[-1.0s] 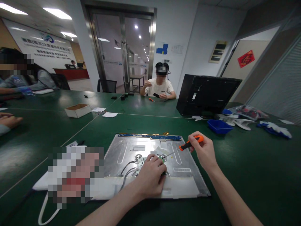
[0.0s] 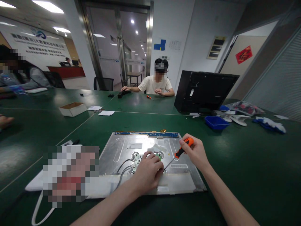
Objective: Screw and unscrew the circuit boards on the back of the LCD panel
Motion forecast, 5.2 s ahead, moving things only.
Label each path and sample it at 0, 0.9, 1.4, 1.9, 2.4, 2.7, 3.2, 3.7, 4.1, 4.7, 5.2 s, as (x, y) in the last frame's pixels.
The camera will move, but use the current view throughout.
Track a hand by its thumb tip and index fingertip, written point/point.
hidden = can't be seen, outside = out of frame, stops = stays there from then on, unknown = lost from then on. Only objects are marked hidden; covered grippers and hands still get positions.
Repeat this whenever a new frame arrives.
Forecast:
orange and black screwdriver: (181, 152) (169, 154) (168, 156) (168, 156) (168, 155) stops
right hand: (179, 142)/(182, 147) (166, 153)/(168, 153) (167, 161)/(168, 160) (167, 160)/(167, 157) (167, 160)/(168, 157) (167, 159)/(168, 157) (167, 160)/(167, 157) (166, 158)/(168, 155) (167, 155)/(165, 153) (165, 153)/(167, 152) (164, 155)/(167, 154)

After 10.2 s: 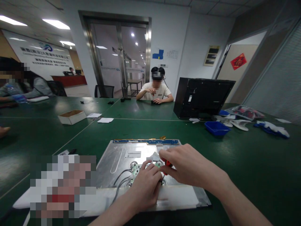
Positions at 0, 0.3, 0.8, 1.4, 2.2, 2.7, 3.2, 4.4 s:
right hand: (164, 165)/(167, 164) (168, 166)/(166, 164) (167, 166)/(164, 163) (166, 164)/(166, 163) (168, 171)/(166, 167) (168, 169)/(165, 167) (168, 169)/(167, 167) (162, 164)/(165, 162)

